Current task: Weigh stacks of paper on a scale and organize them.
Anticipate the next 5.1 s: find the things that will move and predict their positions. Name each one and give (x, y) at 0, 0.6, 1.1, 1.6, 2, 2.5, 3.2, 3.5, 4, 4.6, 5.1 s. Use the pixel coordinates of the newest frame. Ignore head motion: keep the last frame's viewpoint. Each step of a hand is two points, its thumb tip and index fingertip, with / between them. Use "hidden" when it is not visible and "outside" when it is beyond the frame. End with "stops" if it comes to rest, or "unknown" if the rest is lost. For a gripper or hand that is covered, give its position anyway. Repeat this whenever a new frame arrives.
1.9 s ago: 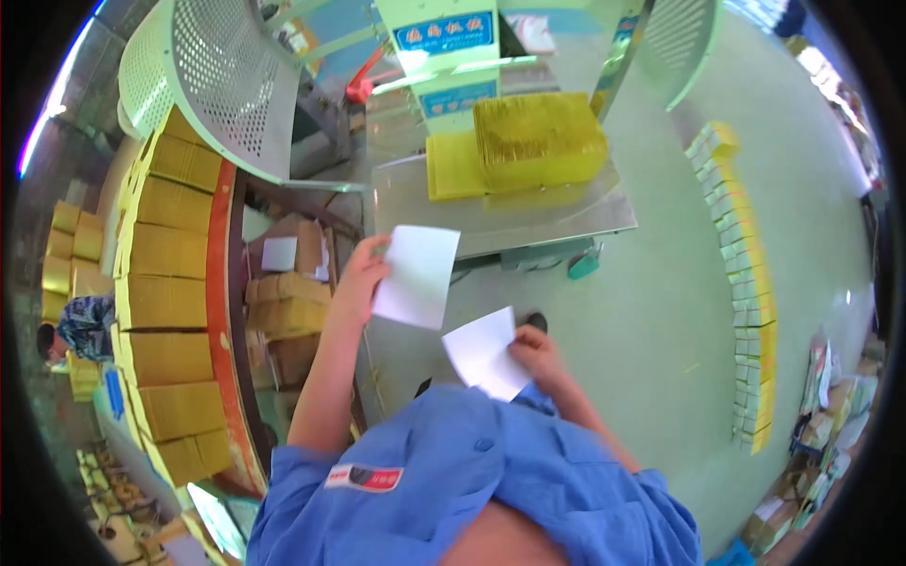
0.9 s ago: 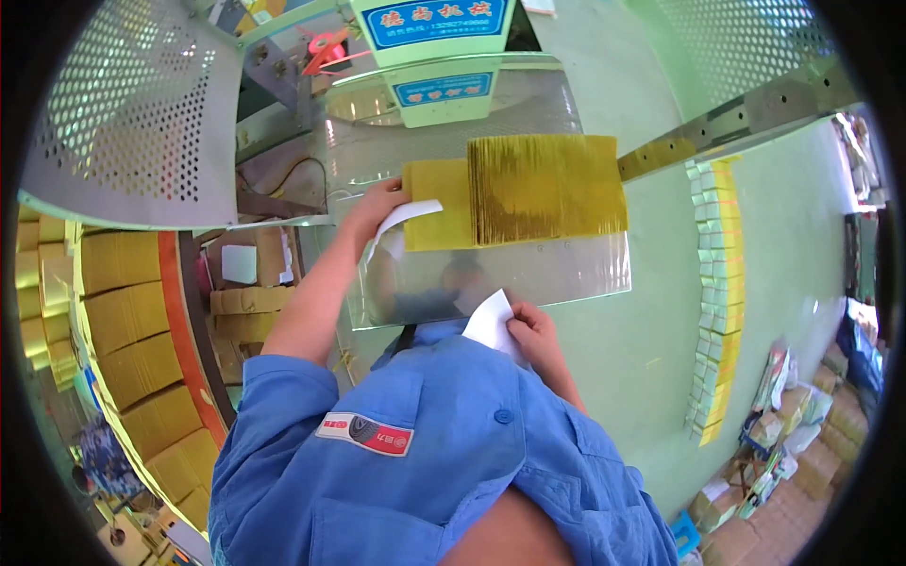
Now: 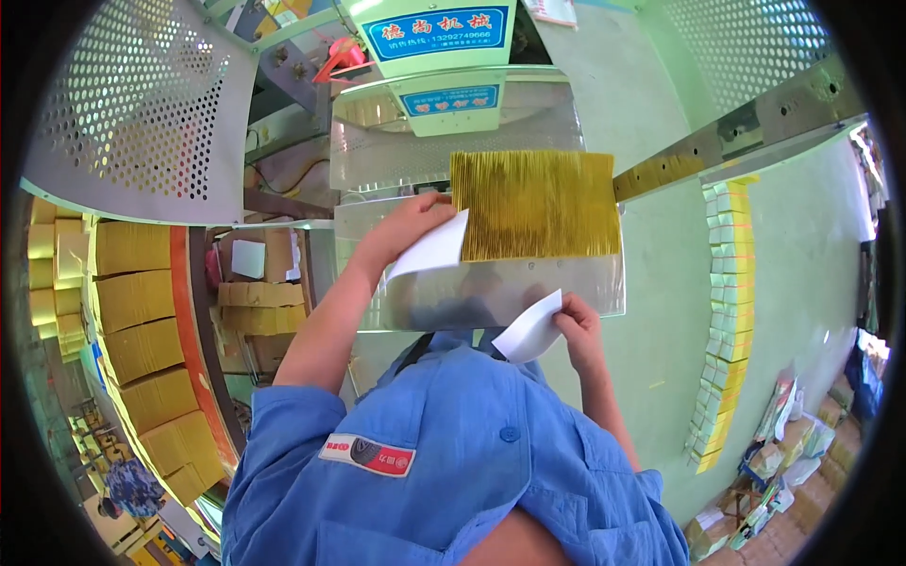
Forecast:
stack of yellow paper: (535, 205) (536, 199) (531, 189) (530, 184) (527, 183) (530, 183) (523, 200) (505, 190) (506, 196) (517, 192) (484, 188)
white paper sheet: (432, 246) (442, 260) (439, 261) (444, 257) (438, 266) (458, 268) (436, 277) (419, 276) (460, 247) (473, 251) (462, 290)
white paper sheet: (529, 328) (539, 297) (527, 281) (523, 279) (529, 277) (540, 276) (579, 280) (586, 267) (561, 272) (576, 232) (546, 256)
left hand: (453, 209)/(454, 206) (464, 210)/(457, 210) (452, 210)/(459, 208) (449, 214)/(457, 213) (454, 218)/(460, 215) (464, 220)/(463, 215) (452, 221)/(461, 218) (444, 221)/(450, 214) (462, 209)/(474, 214) (471, 219)/(476, 216) (457, 243)/(464, 228)
right hand: (557, 317)/(550, 311) (538, 252)/(513, 233) (510, 229)/(478, 207) (504, 226)/(469, 208) (517, 227)/(483, 211) (525, 225)/(495, 212) (581, 229)/(552, 216) (598, 218)/(578, 202) (544, 219)/(508, 197) (552, 181)/(523, 171) (498, 217)/(461, 204)

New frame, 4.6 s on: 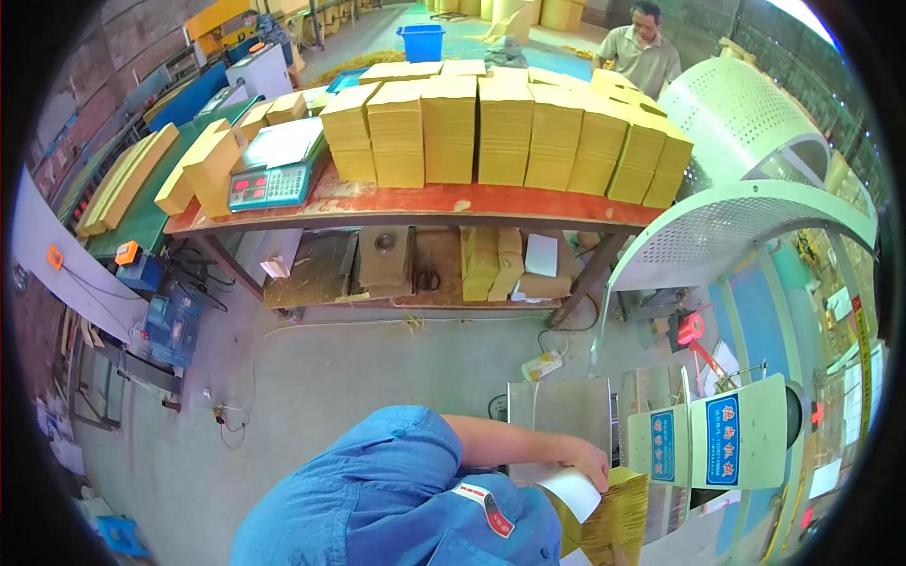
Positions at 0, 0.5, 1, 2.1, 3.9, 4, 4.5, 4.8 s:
stack of yellow paper: (612, 518) (626, 500) (622, 511) (622, 523) (592, 483) (590, 480) stops
white paper sheet: (572, 492) (547, 489) (560, 455) (600, 478) hidden hidden hidden hidden
white paper sheet: (576, 559) (585, 549) (569, 542) (565, 536) (553, 535) (552, 533) (559, 525) (555, 533)
left hand: (602, 492)/(598, 493) (588, 485)/(590, 485) (589, 435)/(580, 444) (618, 479)/(603, 481) (612, 441)/(603, 449) (609, 432)/(600, 440) (605, 420)/(598, 427) (606, 425)/(598, 432)
right hand: (617, 539)/(624, 518) (613, 515)/(621, 489) (606, 517)/(609, 493) (605, 515)/(608, 491) (571, 549)/(568, 541) (569, 544)/(566, 536) (572, 537)/(570, 534) (577, 541)/(578, 537)

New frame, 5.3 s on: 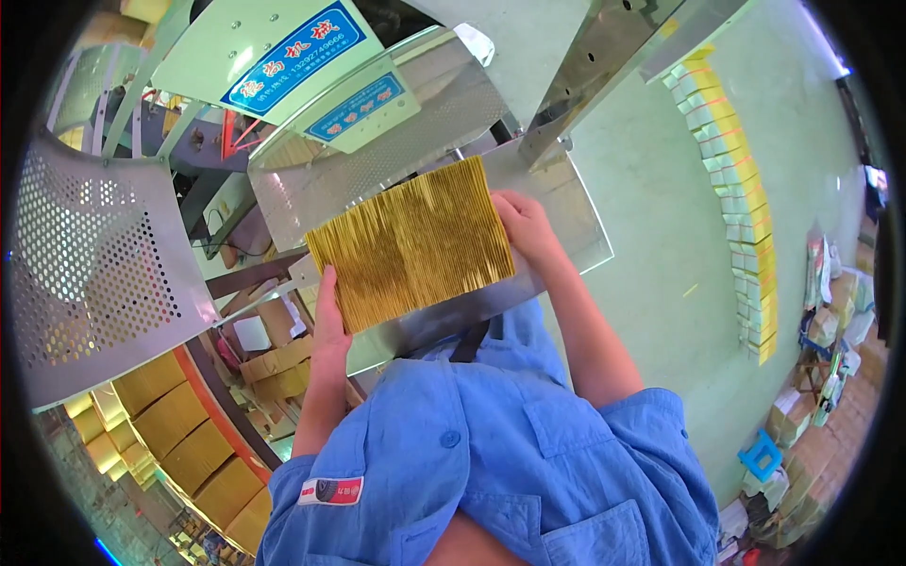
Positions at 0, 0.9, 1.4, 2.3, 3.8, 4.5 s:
stack of yellow paper: (412, 243) (411, 243) (444, 210) (477, 194) (476, 186) (448, 220)
left hand: (327, 270)/(347, 257) (317, 260)/(341, 252) (362, 270)/(369, 247) (400, 247)/(388, 212) (391, 238)/(384, 200) (346, 234)/(380, 230)
right hand: (492, 199)/(485, 199) (489, 196)/(479, 199) (531, 190)/(519, 171) (583, 178)/(574, 164) (547, 209)/(542, 183) (540, 182)/(532, 186)

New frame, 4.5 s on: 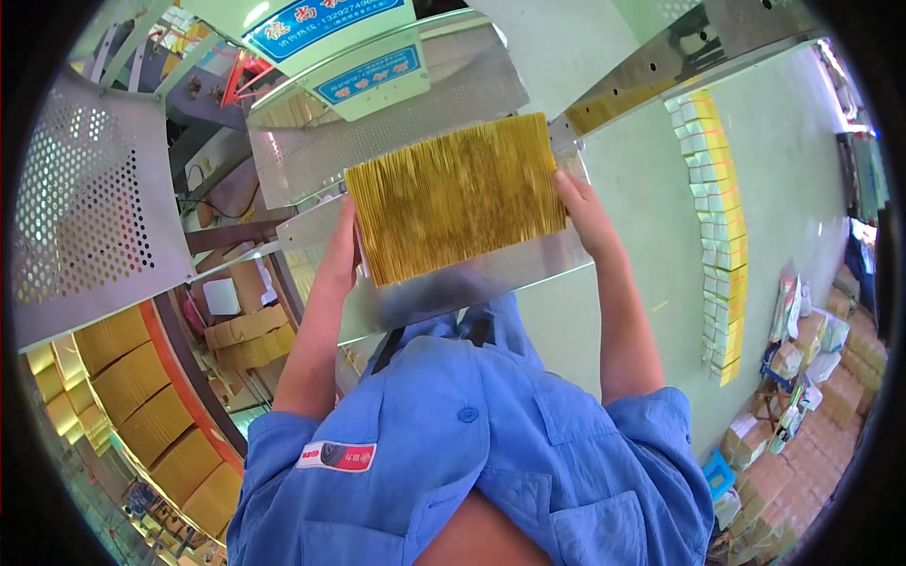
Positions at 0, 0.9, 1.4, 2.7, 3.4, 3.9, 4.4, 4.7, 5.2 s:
stack of yellow paper: (456, 198) (452, 198) (424, 194) (446, 136) (462, 175) (445, 180) (426, 202) (428, 208) (445, 179)
white paper sheet: hidden hidden hidden hidden hidden (508, 157) (467, 190) (477, 202) (515, 160)
left hand: (349, 197)/(381, 200) (341, 218)/(363, 210) (338, 222)/(360, 203) (368, 156)/(383, 149) (378, 205)/(396, 189) (365, 199)/(383, 187) (350, 206)/(368, 192) (348, 212)/(368, 199) (367, 200)/(388, 187)
right hand: (554, 175)/(542, 178) (549, 170)/(529, 149) (508, 172)/(501, 146) (526, 115)/(509, 97) (547, 161)/(527, 144) (578, 171)/(572, 163) (523, 199)/(524, 181) (529, 192)/(529, 178) (586, 162)/(579, 152)

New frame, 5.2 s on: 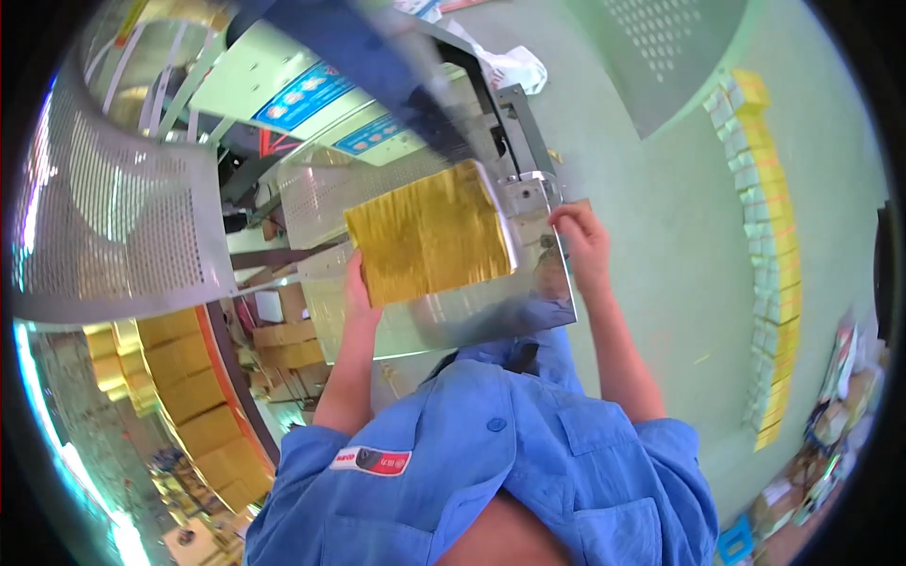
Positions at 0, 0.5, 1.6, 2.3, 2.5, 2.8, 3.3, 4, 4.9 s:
stack of yellow paper: (429, 233) (440, 237) (411, 204) (426, 197) (425, 200) (428, 199) (410, 272) (438, 290) (409, 268)
left hand: (356, 251)/(378, 239) (369, 253)/(382, 237) (368, 228)/(368, 211) (385, 217)/(383, 201) (385, 219)/(387, 202) (386, 221)/(388, 203) (350, 300)/(365, 288) (378, 313)/(376, 302) (346, 321)/(356, 295)
right hand: (568, 219)/(561, 207) (523, 227)/(516, 222) (462, 183)/(463, 152) (480, 177)/(479, 154) (479, 174)/(472, 159) (478, 174)/(471, 160) (448, 263)/(466, 224) (509, 256)/(502, 245) (487, 243)/(471, 225)

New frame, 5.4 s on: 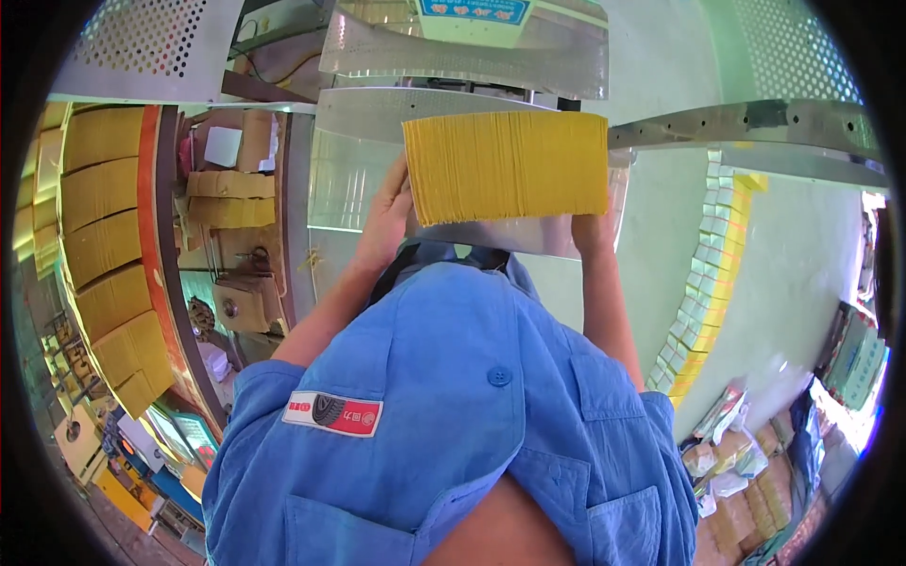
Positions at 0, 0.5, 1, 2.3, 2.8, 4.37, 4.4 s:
stack of yellow paper: (507, 167) (508, 167) (503, 170) (639, 393) (703, 350) (751, 221) (749, 218)
left hand: (415, 189)/(417, 159) (413, 176)/(418, 148) (405, 160)/(417, 146) (686, 368)/(674, 366) (735, 309)/(723, 318) (761, 208)/(749, 203) (760, 204)/(748, 199)
right hand: (579, 179)/(576, 159) (577, 162)/(572, 144) (578, 154)/(570, 141) (637, 413)/(628, 393) (703, 375)/(698, 363) (756, 224)/(745, 226) (756, 220)/(744, 222)

